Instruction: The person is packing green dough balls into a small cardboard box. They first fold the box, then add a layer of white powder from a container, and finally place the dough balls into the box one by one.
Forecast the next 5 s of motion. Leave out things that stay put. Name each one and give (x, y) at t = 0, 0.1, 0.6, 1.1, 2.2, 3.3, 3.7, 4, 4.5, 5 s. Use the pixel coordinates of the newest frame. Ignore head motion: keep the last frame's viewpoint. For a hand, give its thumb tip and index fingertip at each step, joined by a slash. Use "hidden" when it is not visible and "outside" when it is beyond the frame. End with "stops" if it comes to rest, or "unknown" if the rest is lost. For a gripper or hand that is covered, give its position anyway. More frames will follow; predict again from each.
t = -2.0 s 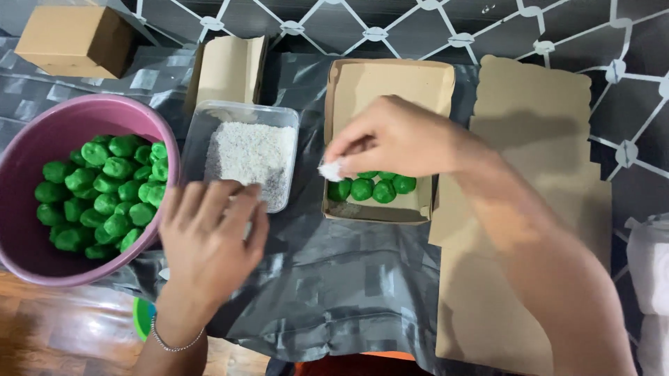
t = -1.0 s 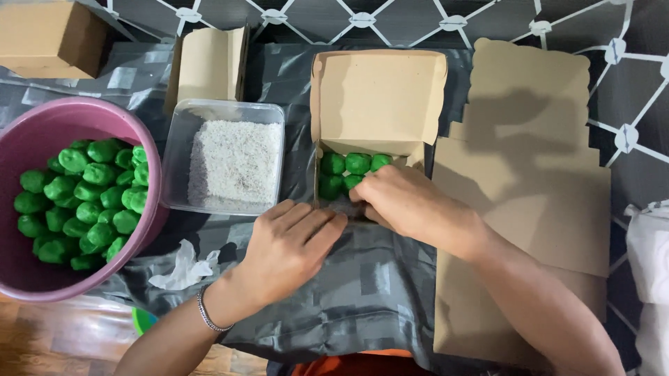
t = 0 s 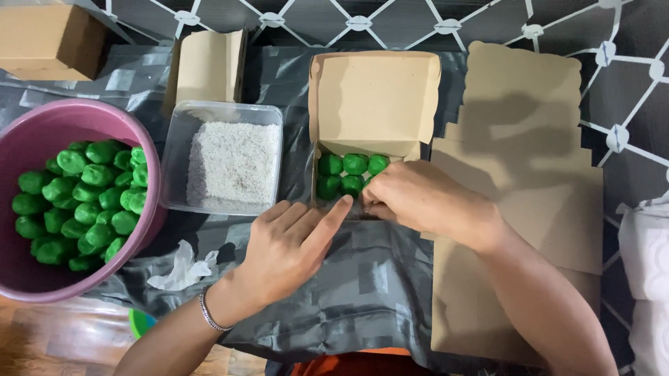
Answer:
left hand: (325, 219)/(349, 204) (326, 219)/(350, 204) (327, 219)/(345, 211) (258, 184)/(251, 187) (242, 208)/(245, 216) (334, 215)/(345, 202) (334, 216)/(347, 213) (337, 222)/(346, 220) (338, 221)/(345, 220) (269, 180)/(269, 179)
right hand: (370, 210)/(396, 211) (366, 208)/(391, 211) (367, 199)/(391, 206) (313, 176)/(317, 185) (255, 160)/(259, 168) (388, 208)/(380, 202) (417, 196)/(424, 204) (425, 197)/(421, 210) (411, 190)/(407, 211) (338, 179)/(349, 183)

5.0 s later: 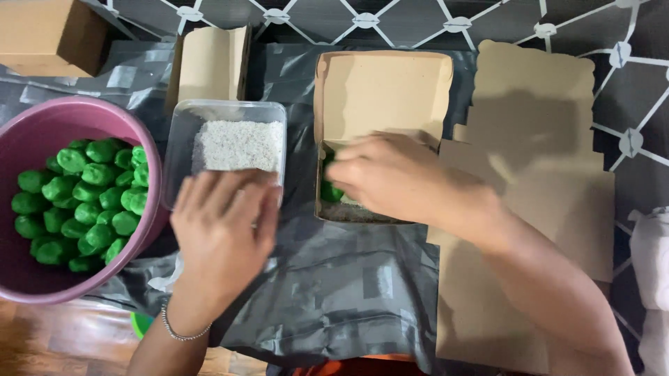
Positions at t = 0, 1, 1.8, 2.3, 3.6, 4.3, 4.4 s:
crumpled white tissue: (167, 279) (167, 279) (167, 279) (167, 279) (167, 279) (260, 271) (281, 286)
left hand: (273, 184)/(273, 183) (231, 195)/(229, 192) (340, 226)/(354, 217) (354, 242)/(359, 236) (313, 220)/(324, 226) (252, 288)/(254, 277) (285, 301)/(289, 287)
right hand: (343, 183)/(354, 186) (243, 162)/(266, 169) (365, 191)/(359, 191) (383, 211)/(406, 219) (395, 199)/(374, 206) (327, 277)/(301, 240) (311, 300)/(284, 250)

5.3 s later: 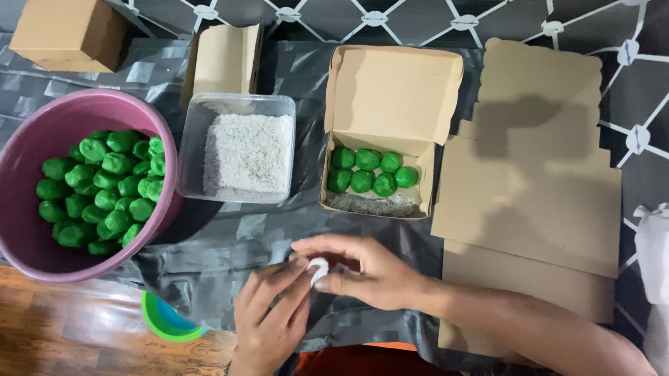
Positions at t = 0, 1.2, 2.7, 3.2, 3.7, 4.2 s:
crumpled white tissue: (318, 270) (278, 220) (291, 303) (312, 297) (246, 255) hidden
left hand: (308, 282)/(315, 269) (273, 221)/(278, 216) (281, 307)/(296, 287) (304, 303)/(310, 294) (232, 254)/(246, 239) (279, 200)/(271, 172)
right hand: (317, 282)/(294, 247) (339, 245)/(323, 238) (311, 310)/(295, 266) (310, 300)/(318, 295) (336, 289)/(309, 288) (456, 120)/(478, 95)

